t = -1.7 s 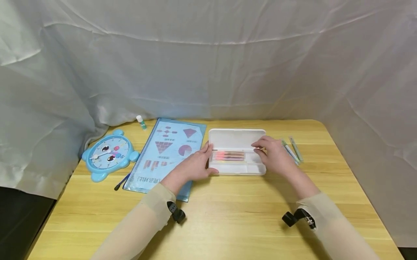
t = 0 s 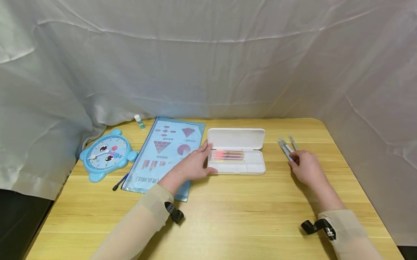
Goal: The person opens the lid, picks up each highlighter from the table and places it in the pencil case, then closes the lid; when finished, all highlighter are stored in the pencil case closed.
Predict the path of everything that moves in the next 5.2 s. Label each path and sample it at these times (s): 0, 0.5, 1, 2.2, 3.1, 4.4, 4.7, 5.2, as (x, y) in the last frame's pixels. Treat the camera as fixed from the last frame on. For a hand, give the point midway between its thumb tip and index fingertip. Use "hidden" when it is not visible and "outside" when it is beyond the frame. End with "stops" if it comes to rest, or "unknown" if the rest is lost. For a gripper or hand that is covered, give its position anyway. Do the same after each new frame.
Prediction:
blue highlighter: (287, 154) (284, 152) (286, 137) (235, 159) (229, 170) stops
right hand: (290, 159) (290, 157) (293, 145) (244, 161) (237, 169) (284, 147) (292, 149) (292, 154)

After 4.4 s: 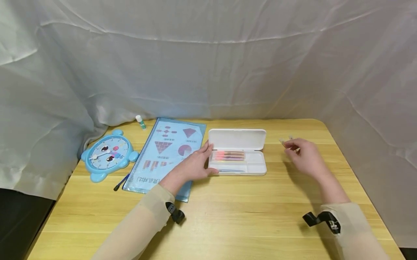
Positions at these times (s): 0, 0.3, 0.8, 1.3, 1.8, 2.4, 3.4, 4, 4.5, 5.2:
light green highlighter: (290, 151) (290, 151) (290, 151) (288, 147) (286, 137) (263, 136) (229, 165) (230, 168) stops
right hand: (285, 148) (293, 150) (293, 154) (293, 151) (291, 141) (270, 142) (236, 166) (235, 167) (246, 158) (285, 143)

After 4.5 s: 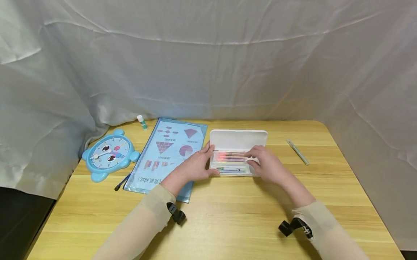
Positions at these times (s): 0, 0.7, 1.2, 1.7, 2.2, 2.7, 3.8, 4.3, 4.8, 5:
teal highlighter: (298, 152) (298, 152) (298, 152) (299, 151) (296, 145) (285, 140) (236, 157) (230, 164) stops
right hand: (247, 159) (286, 145) (299, 150) (302, 156) (300, 149) (290, 145) (245, 159) (238, 166) stops

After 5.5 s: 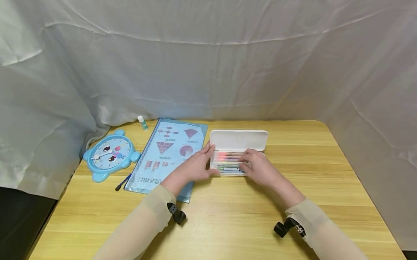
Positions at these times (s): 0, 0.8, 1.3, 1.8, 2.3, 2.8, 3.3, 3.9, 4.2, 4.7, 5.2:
white pencil case: (239, 153) (239, 153) (239, 153) (239, 153) (239, 153) (239, 154) (239, 157) (239, 161) stops
left hand: (219, 157) (219, 157) (219, 157) (219, 157) (219, 154) (216, 154) (217, 156) (218, 157) (218, 157) (215, 149) (217, 154)
right hand: (240, 164) (259, 139) (269, 130) (267, 135) (265, 138) (264, 138) (265, 142) (265, 148) (265, 149) (265, 151) (264, 155)

